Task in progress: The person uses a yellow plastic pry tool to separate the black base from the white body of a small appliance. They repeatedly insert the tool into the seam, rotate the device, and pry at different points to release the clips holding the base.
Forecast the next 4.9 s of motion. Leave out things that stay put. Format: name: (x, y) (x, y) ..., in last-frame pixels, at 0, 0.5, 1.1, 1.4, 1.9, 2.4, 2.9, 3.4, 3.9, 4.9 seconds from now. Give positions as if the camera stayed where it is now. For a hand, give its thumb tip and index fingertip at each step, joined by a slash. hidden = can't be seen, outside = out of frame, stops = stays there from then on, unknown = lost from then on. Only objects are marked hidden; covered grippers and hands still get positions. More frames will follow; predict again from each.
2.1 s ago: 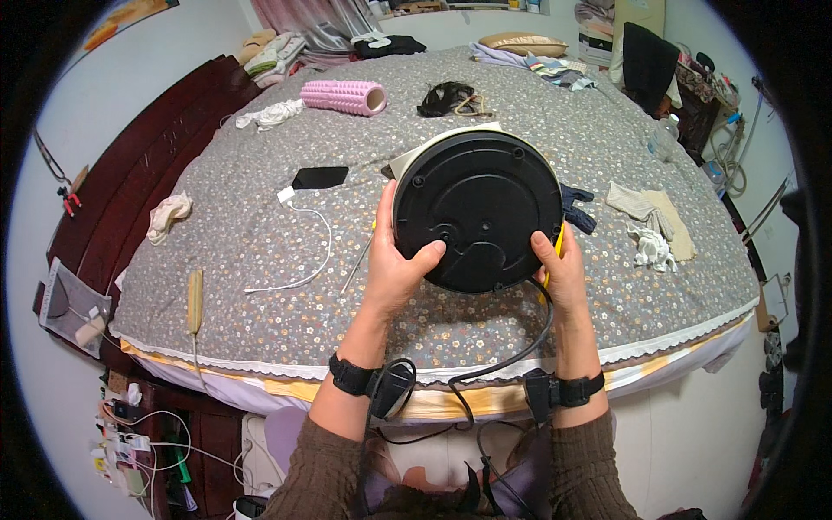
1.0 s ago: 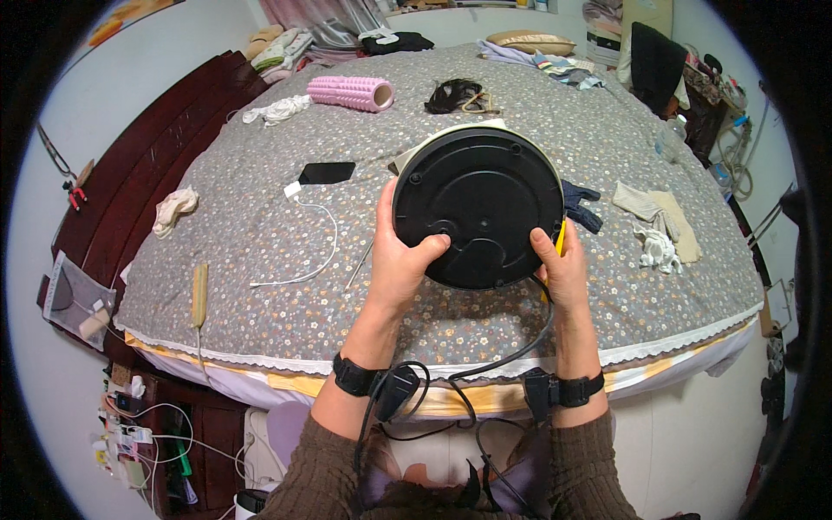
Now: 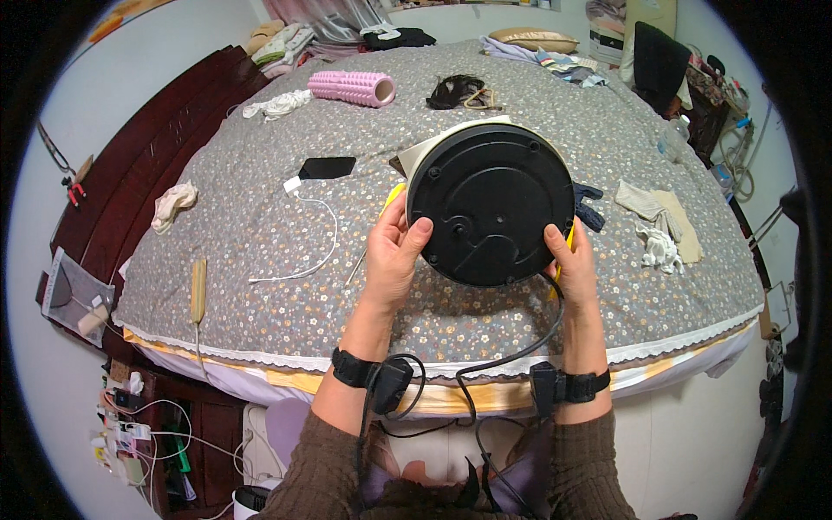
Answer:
white appliance with black round base: (487, 199) (487, 197) (489, 207) (488, 205) (482, 208) (471, 225) (492, 234) (493, 239) (497, 235) (423, 208)
slim yellow pry tool: (568, 244) (568, 239) (565, 243) (563, 246) (560, 249) (547, 280) (558, 291) (556, 292) (573, 281) (504, 293)
left hand: (430, 220)/(421, 183) (437, 262)/(420, 195) (441, 268)/(411, 200) (431, 209)/(400, 161) (428, 202)/(415, 162) (411, 284)/(394, 223) (436, 277)/(432, 235) (447, 276)/(434, 247) (476, 280)/(447, 213) (338, 223)/(338, 193)
right hand: (547, 223)/(546, 213) (545, 217)/(544, 212) (551, 220)/(544, 206) (548, 218)/(542, 208) (530, 232)/(536, 215) (504, 296)/(524, 251) (524, 307)/(539, 275) (529, 310)/(541, 285) (529, 291)/(555, 242) (480, 289)/(473, 262)

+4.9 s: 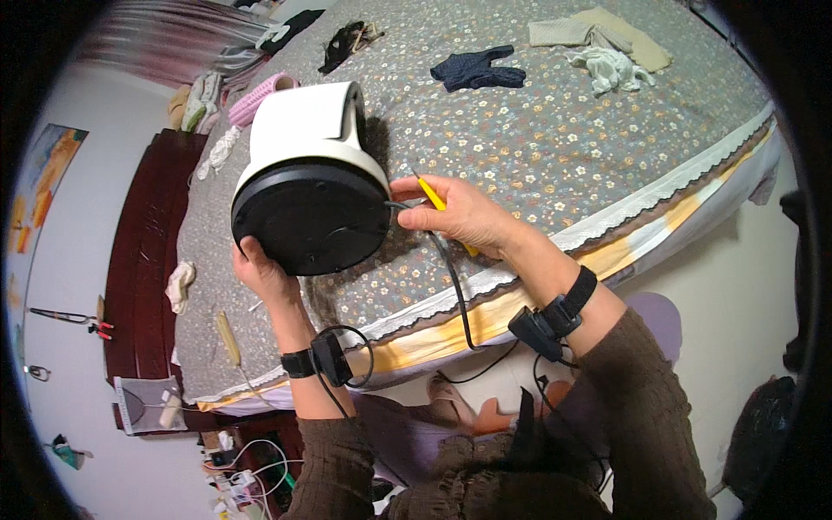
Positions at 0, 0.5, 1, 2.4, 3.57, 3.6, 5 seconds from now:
white appliance with black round base: (311, 178) (299, 181) (305, 190) (311, 196) (301, 165) (302, 162) (307, 154)
slim yellow pry tool: (441, 207) (386, 200) (395, 219) (410, 205) (393, 170) (395, 168) (414, 170)
left hand: (245, 239)/(252, 209) (239, 263)/(249, 227) (249, 269)/(226, 220) (329, 240)/(280, 200) (318, 222)/(274, 198) (317, 218)/(273, 196) (271, 219)/(279, 190)
right hand: (401, 218)/(399, 192) (339, 241)/(362, 189) (360, 262)/(371, 209) (383, 246)/(380, 193) (353, 144)/(378, 141) (354, 140)/(380, 140) (381, 133)/(404, 142)

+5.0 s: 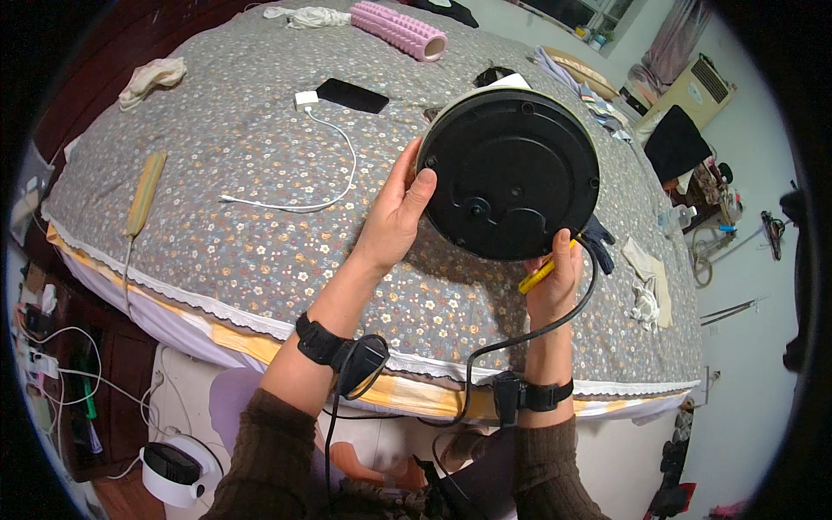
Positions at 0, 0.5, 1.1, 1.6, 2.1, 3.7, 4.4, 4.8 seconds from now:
white appliance with black round base: (508, 166) (516, 186) (535, 198) (549, 203) (546, 208) (541, 204) (546, 203) (563, 210)
slim yellow pry tool: (545, 269) (553, 303) (625, 277) (611, 255) (612, 258) (601, 255) (583, 245) (578, 240)
left hand: (435, 169)/(423, 139) (464, 235)/(451, 186) (487, 250)/(465, 160) (557, 242)/(540, 187) (540, 243)/(526, 179) (355, 233)/(360, 225) (531, 251)/(537, 242) (544, 232)/(550, 228)
right hand: (563, 229)/(553, 243) (544, 278)/(549, 258) (595, 263)/(612, 238) (575, 245)/(589, 220) (580, 244)/(591, 221) (569, 240)/(581, 221) (552, 235)/(572, 216) (549, 235)/(572, 221)

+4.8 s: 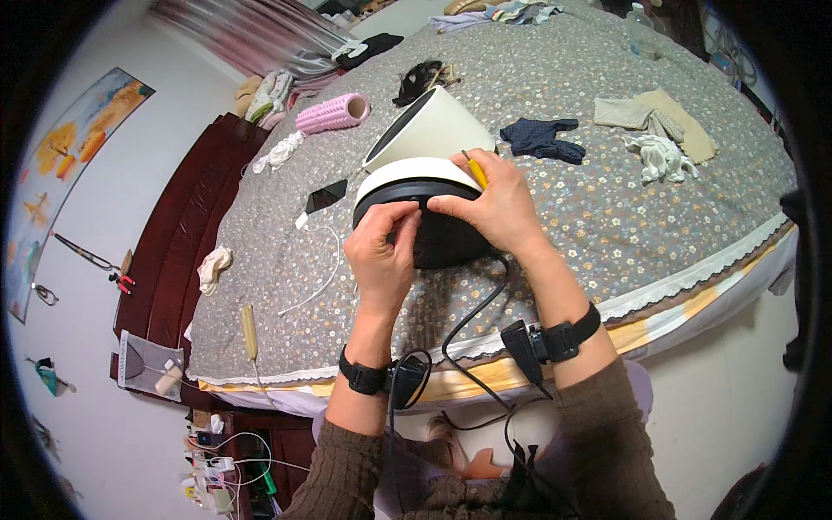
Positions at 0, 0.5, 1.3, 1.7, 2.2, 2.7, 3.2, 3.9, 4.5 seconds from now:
slim yellow pry tool: (480, 175) (479, 178) (496, 178) (544, 201) (519, 379) (543, 364) (542, 289) (482, 226) (478, 232)
left hand: (413, 212)/(411, 205) (411, 204)/(390, 171) (424, 206)/(407, 162) (426, 203)/(407, 163) (434, 202)/(413, 161) stops
right hand: (434, 202)/(464, 165) (431, 207)/(458, 165) (442, 201)/(469, 167) (499, 184)/(517, 172) (516, 352)/(513, 336) (542, 338)/(534, 320) (528, 277)/(522, 247) (489, 236)/(483, 210) (478, 229)/(474, 207)

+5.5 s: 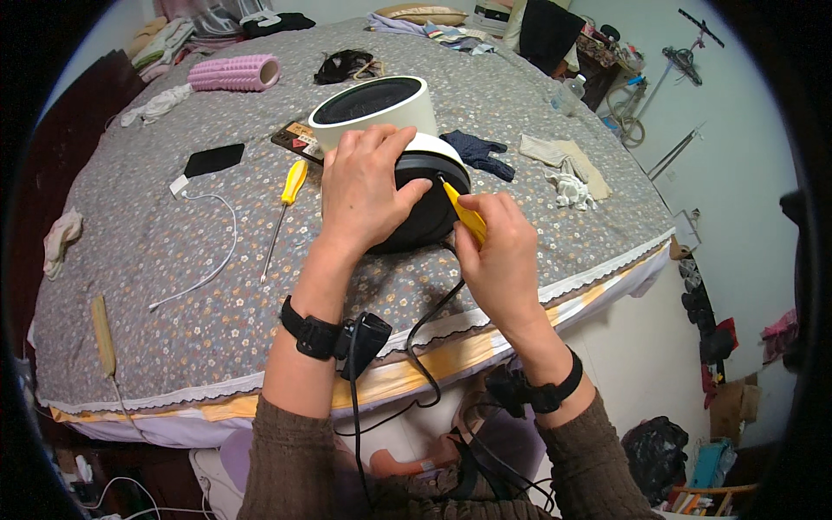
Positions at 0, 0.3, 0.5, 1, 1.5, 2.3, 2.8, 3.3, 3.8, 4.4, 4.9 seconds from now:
slim yellow pry tool: (465, 213) (468, 225) (466, 223) (481, 223) (466, 205) (478, 222) (489, 228) (475, 210) (476, 222) (469, 225) (479, 231)
left hand: (419, 183)/(409, 132) (420, 184)/(409, 134) (426, 186)/(415, 129) (453, 189)/(456, 190) (425, 179)/(408, 124) (433, 190)/(418, 136) (450, 194)/(433, 134) (448, 178)/(426, 141) (429, 147)/(422, 136) (433, 149)/(426, 137) (436, 154)/(425, 141)
right hand: (464, 224)/(467, 200) (468, 208)/(458, 195) (470, 200)/(457, 194) (482, 196)/(474, 188) (475, 232)/(477, 200) (492, 216)/(465, 216) (505, 211)/(472, 203) (475, 222)/(485, 218) (476, 198)/(452, 202) (451, 202)/(450, 217) (465, 191)/(447, 206)

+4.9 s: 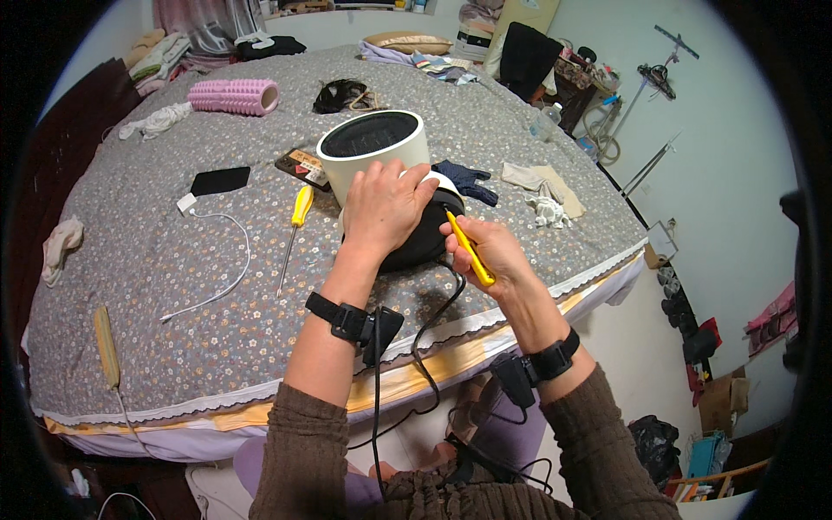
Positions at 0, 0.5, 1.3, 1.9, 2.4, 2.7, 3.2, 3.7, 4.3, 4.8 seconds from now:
slim yellow pry tool: (471, 250) (479, 238) (467, 219) (479, 226) (486, 229) (487, 222) (483, 220) (475, 213) (484, 220) (488, 235)
left hand: (435, 184)/(425, 173) (447, 213)/(455, 205) (432, 208)/(424, 160) (437, 209)/(428, 164) (440, 207)/(429, 164) (438, 207)/(427, 163) (440, 206)/(427, 163) (440, 209)/(429, 164) (441, 209)/(429, 167) (434, 208)/(424, 163)
right hand: (458, 215)/(443, 229) (466, 202)/(456, 207) (471, 238)/(480, 227) (479, 226)/(478, 223) (496, 226)/(476, 226) (500, 219)/(495, 213) (489, 227)/(483, 211) (492, 229)/(490, 214) (493, 212)/(480, 219) (501, 228)/(484, 230)

